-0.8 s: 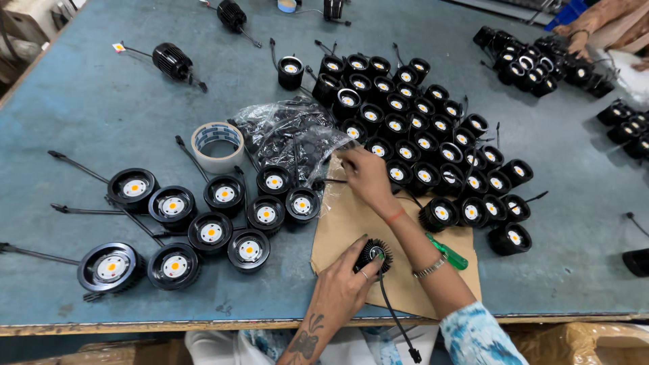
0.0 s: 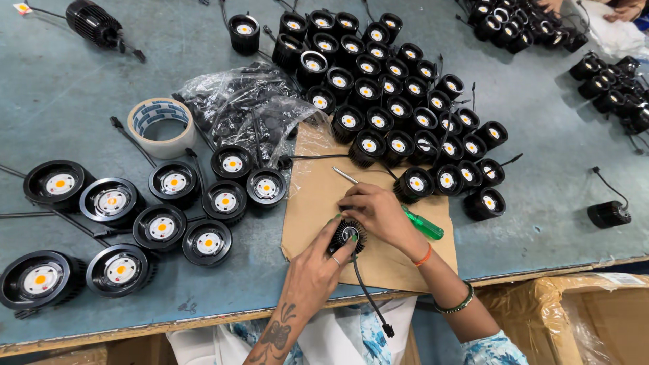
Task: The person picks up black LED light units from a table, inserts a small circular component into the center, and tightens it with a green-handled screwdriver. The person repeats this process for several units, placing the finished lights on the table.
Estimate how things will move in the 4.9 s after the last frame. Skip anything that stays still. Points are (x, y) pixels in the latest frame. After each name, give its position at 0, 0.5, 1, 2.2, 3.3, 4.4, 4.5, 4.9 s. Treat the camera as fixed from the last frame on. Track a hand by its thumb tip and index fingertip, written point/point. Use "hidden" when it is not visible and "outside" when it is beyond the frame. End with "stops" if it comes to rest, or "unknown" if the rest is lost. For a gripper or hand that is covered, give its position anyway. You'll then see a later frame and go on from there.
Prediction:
green-handled screwdriver: (398, 206) (398, 206) (398, 206) (398, 206) (396, 199) (437, 200) (441, 205) (430, 219)
left hand: (343, 259)/(353, 241) (347, 257)/(357, 242) (345, 258)/(359, 243) (342, 263)/(356, 253) (354, 260)/(352, 238) (354, 241)/(356, 223) (357, 242)/(360, 219) (355, 242)/(362, 224)
right hand: (345, 214)/(340, 201) (369, 236)/(358, 224) (367, 238)/(356, 222) (363, 241)/(354, 224) (412, 221)/(412, 204) (401, 198)/(397, 225) (402, 200)/(396, 226) (425, 216)/(411, 236)

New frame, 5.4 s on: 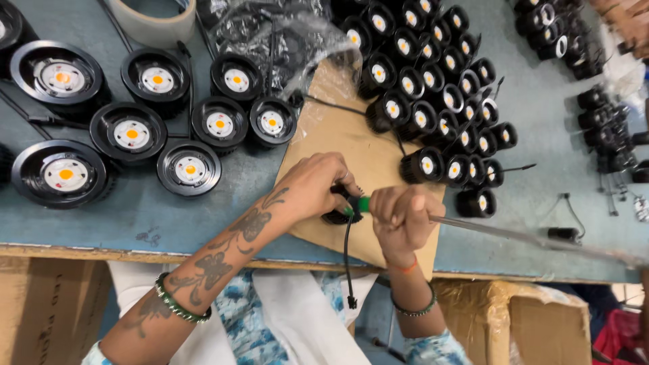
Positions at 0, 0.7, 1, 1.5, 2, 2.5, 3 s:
black finned LED light unit with cable: (343, 204) (343, 204) (342, 205) (345, 204) (342, 205) (350, 209) (431, 224)
green-handled screwdriver: (456, 223) (460, 214) (438, 209) (550, 226) (515, 192) (368, 180) (370, 187)
left hand: (344, 208)/(355, 192) (343, 207)/(358, 192) (344, 209)/(354, 193) (335, 219)/(354, 165) (329, 224)/(345, 164) (342, 222)/(350, 185) (353, 227)/(358, 209)
right hand: (443, 207)/(427, 218) (427, 199)/(408, 217) (438, 197)/(421, 221) (561, 209)/(514, 226) (475, 172)/(452, 196) (373, 215)/(383, 190) (409, 233)/(454, 222)

